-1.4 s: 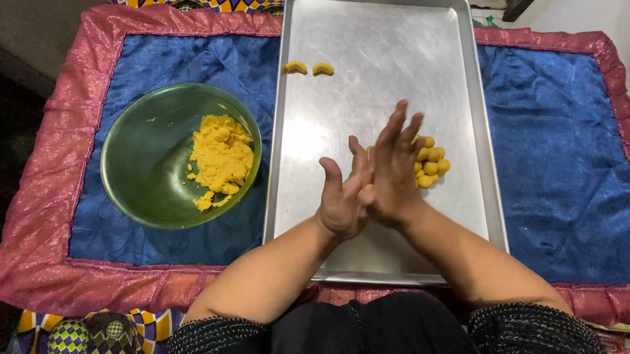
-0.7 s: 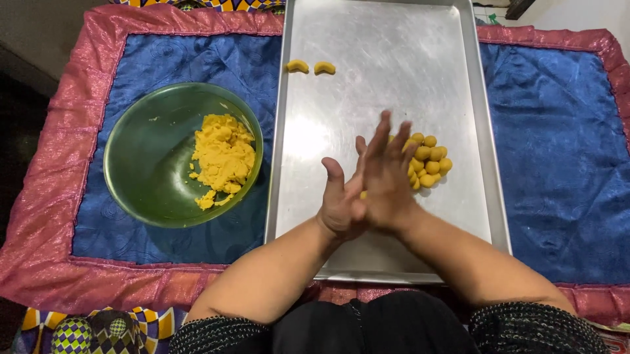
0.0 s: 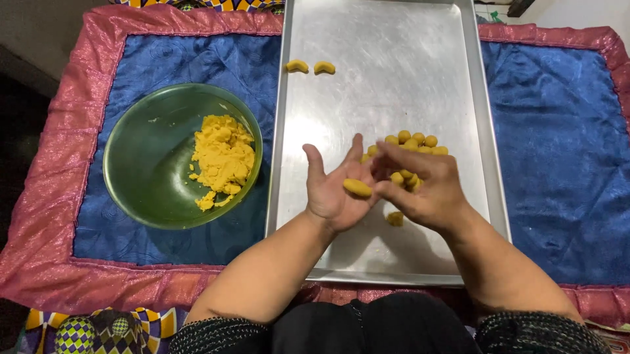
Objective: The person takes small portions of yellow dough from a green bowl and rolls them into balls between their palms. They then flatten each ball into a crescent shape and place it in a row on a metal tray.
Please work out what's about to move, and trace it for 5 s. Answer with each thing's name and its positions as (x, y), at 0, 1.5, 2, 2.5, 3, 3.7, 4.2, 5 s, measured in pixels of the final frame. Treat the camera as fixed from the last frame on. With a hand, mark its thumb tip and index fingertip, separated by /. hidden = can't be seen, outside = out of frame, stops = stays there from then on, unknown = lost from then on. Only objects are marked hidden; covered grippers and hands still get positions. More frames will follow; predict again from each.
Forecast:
small yellow dough piece: (357, 187) (374, 103) (337, 106) (344, 151) (360, 82) (347, 67) stops
left hand: (292, 151)/(361, 129) (343, 142)/(330, 139) (316, 125)/(305, 132) (327, 129)/(336, 132) (328, 127)/(320, 137) (339, 124)/(322, 135) (339, 126)/(323, 136) (342, 139)/(342, 143)
right hand: (369, 196)/(378, 144) (376, 108)/(380, 96) (339, 115)/(338, 105) (345, 159)/(342, 147) (363, 90)/(364, 79) (350, 72)/(350, 61) (358, 67)/(364, 49) (376, 161)/(378, 143)

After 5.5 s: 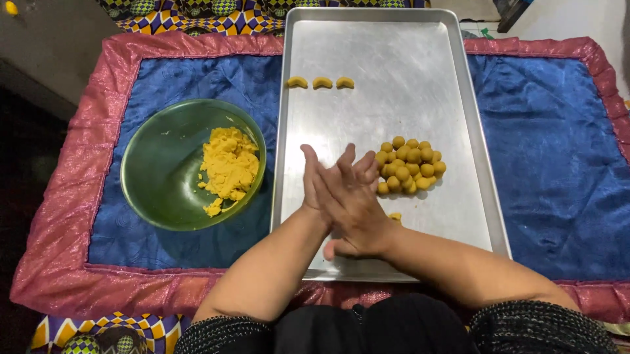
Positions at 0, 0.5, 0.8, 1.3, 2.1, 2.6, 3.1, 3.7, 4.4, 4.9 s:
small yellow dough piece: (377, 181) (357, 199) hidden hidden hidden (357, 199) hidden hidden hidden hidden
left hand: (302, 144)/(359, 143) (298, 150)/(371, 131) (315, 163)/(371, 150) (303, 154)/(368, 142) (312, 158)/(370, 143) (310, 157)/(373, 129) (315, 149)/(399, 144) (328, 165)/(386, 154) (330, 182)/(375, 136) (326, 142)/(406, 145)
right hand: (322, 266)/(310, 179) (352, 198)/(357, 146) (321, 262)/(342, 172) (321, 223)/(354, 155) (324, 246)/(354, 158) (333, 216)/(363, 140) (357, 197)/(385, 126) (333, 202)/(373, 138) (344, 199)/(372, 132) (349, 197)/(380, 133)

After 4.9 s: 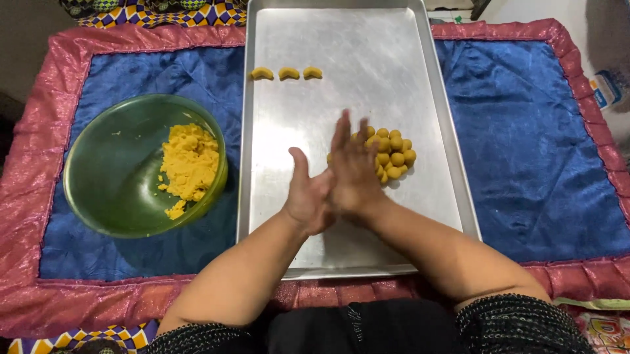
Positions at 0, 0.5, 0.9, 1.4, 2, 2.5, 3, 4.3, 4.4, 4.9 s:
small yellow dough piece: hidden hidden hidden hidden hidden hidden (317, 192) (326, 186) (332, 169) (353, 100)
left hand: (281, 132)/(368, 131) (298, 151)/(367, 160) (278, 132)/(357, 117) (285, 157)/(347, 137) (284, 154)/(346, 135) (280, 159)/(333, 135) (294, 209)/(347, 127) (308, 142)/(315, 122) (327, 151)/(319, 126) (304, 142)/(297, 141)
right hand: (318, 190)/(342, 120) (322, 171)/(345, 112) (322, 183)/(336, 121) (330, 167)/(354, 106) (305, 264)/(322, 155) (305, 261)/(316, 161) (309, 219)/(335, 138) (333, 195)/(328, 188) (336, 188)/(332, 186) (361, 111)/(363, 96)

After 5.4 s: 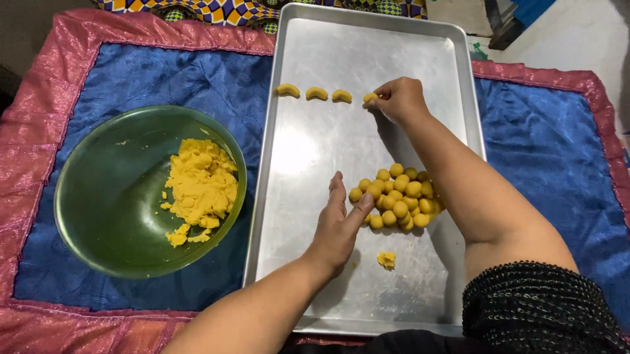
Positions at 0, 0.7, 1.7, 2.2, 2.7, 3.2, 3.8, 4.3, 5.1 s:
left hand: (371, 192)/(338, 178) (372, 192)/(342, 178) (326, 176)/(346, 180) (296, 178)/(357, 176) (324, 195)/(403, 206) (338, 320)/(352, 207) (303, 210)/(382, 186) (316, 200)/(375, 182) (315, 206)/(403, 174)
right hand: (369, 104)/(374, 94) (364, 107)/(371, 92) (349, 220)/(348, 199) (330, 258)/(338, 205) (366, 198)/(401, 155) (341, 253)/(371, 192) (333, 239)/(359, 190) (362, 235)/(397, 167) (345, 230)/(377, 173)

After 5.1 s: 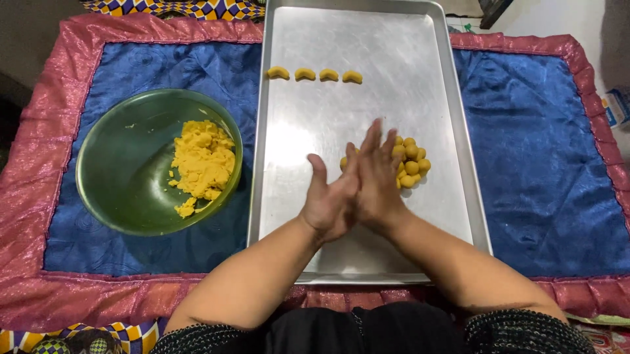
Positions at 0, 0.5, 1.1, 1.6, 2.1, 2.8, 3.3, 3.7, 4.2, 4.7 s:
left hand: (300, 152)/(380, 125) (319, 160)/(382, 151) (320, 177)/(360, 140) (320, 162)/(365, 150) (318, 173)/(364, 145) (323, 192)/(376, 140) (327, 182)/(370, 138) (317, 165)/(378, 134) (297, 160)/(344, 146) (325, 159)/(338, 136)
right hand: (336, 190)/(361, 134) (357, 166)/(383, 118) (346, 175)/(381, 125) (321, 263)/(344, 166) (333, 259)/(353, 161) (339, 212)/(382, 137) (340, 257)/(358, 159) (343, 237)/(368, 143) (356, 211)/(359, 181) (363, 208)/(361, 197)

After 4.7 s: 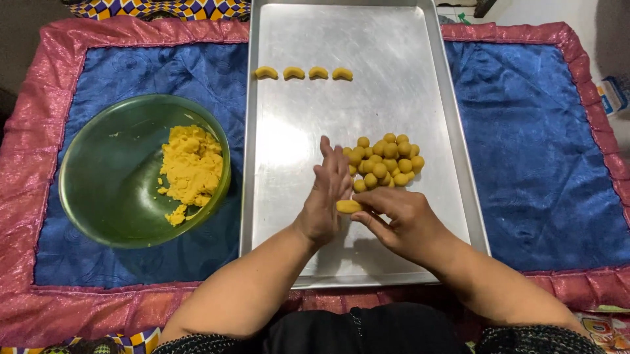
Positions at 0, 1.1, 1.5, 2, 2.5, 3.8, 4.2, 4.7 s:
small yellow dough piece: (348, 206) (387, 76) (365, 68) (365, 69) (365, 70) (360, 76) stops
left hand: (311, 163)/(326, 137) (343, 169)/(312, 140) (352, 165)/(317, 140) (353, 165)/(316, 140) (353, 165)/(317, 141) (327, 152)/(352, 158) (310, 155)/(362, 164) (301, 162)/(370, 159)
right hand: (353, 211)/(350, 199) (389, 82)/(393, 71) (364, 75)/(367, 67) (376, 69)/(376, 66) (369, 74)/(367, 70) (388, 164)/(387, 151) (352, 173)/(342, 131) (305, 266)/(320, 177)

